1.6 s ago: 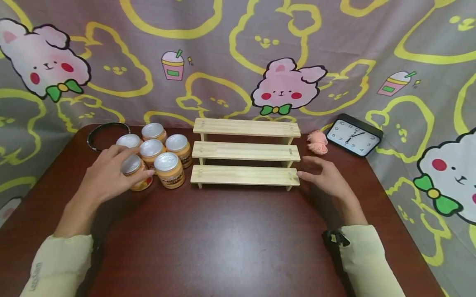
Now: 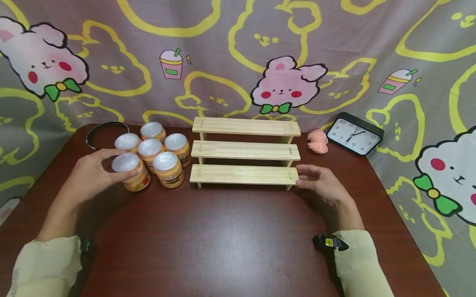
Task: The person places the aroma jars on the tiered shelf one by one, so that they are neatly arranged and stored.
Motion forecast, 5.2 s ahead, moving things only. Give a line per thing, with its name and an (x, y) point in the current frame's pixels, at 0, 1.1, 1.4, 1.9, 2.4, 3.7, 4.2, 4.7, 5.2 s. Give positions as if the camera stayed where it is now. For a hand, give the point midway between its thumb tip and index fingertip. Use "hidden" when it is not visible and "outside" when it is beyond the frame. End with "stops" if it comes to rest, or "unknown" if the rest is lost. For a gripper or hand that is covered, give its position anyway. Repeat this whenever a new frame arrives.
orange aroma jar with silver lid: (132, 172) (132, 158) (133, 154) (158, 146) (184, 143) (223, 134) (238, 129) (250, 123) (259, 119)
left hand: (131, 164) (129, 147) (133, 142) (159, 133) (186, 131) (226, 121) (242, 116) (256, 110) (264, 106)

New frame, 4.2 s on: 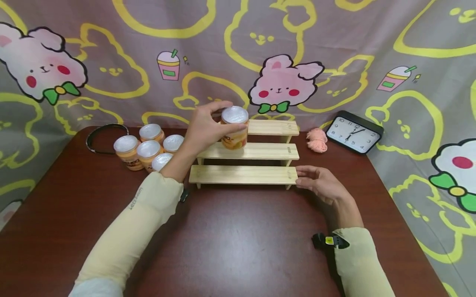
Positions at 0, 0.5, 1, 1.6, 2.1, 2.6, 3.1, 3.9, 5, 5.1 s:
orange aroma jar with silver lid: (234, 128) (246, 122) (256, 117) (259, 117) (267, 115) (274, 113) stops
left hand: (239, 115) (252, 109) (261, 105) (264, 103) (272, 105) (278, 105) (280, 103) (278, 103) (241, 118) (235, 119)

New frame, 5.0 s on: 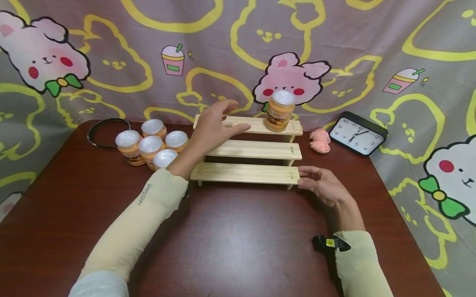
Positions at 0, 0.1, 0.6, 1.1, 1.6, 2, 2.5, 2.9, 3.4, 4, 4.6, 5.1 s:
orange aroma jar with silver lid: (164, 160) (164, 160) (164, 160) (164, 160) (164, 160) (164, 160) (164, 160) (174, 169) (174, 169) (173, 165) (177, 153) (183, 143)
left hand: (245, 116) (239, 117) (217, 121) (196, 126) (175, 136) (167, 147) (167, 159) (174, 163) (174, 162) (171, 156) (174, 141) (181, 127)

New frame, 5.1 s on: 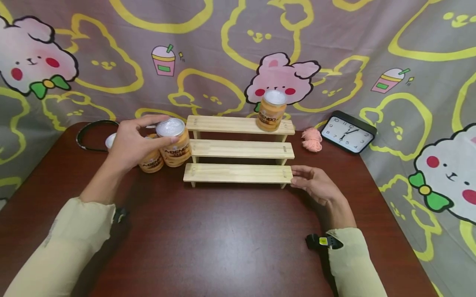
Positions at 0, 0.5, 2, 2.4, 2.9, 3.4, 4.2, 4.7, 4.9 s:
orange aroma jar with silver lid: (174, 142) (184, 129) (213, 106) stops
left hand: (173, 128) (184, 116) (214, 91) (215, 91) (215, 92) (208, 93) (187, 105) (177, 122) (175, 129)

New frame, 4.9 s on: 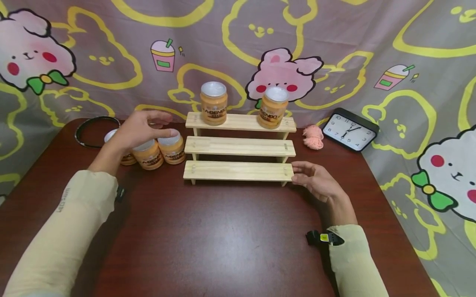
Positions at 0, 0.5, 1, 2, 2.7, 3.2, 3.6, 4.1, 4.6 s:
orange aroma jar with silver lid: (172, 148) (172, 147) (172, 148) (168, 137) (183, 137) (197, 140) (212, 141) (232, 139) (249, 138)
left hand: (174, 126) (176, 137) (175, 139) (171, 126) (186, 125) (200, 128) (216, 131) (237, 129) (255, 129)

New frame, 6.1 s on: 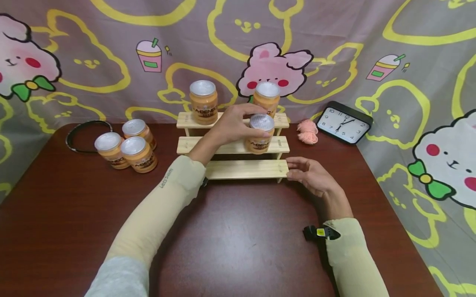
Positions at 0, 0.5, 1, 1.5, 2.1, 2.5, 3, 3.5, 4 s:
left hand: (267, 124) (271, 123) (270, 123) (259, 125) (236, 132) (210, 133) (181, 131) (155, 131) (138, 138)

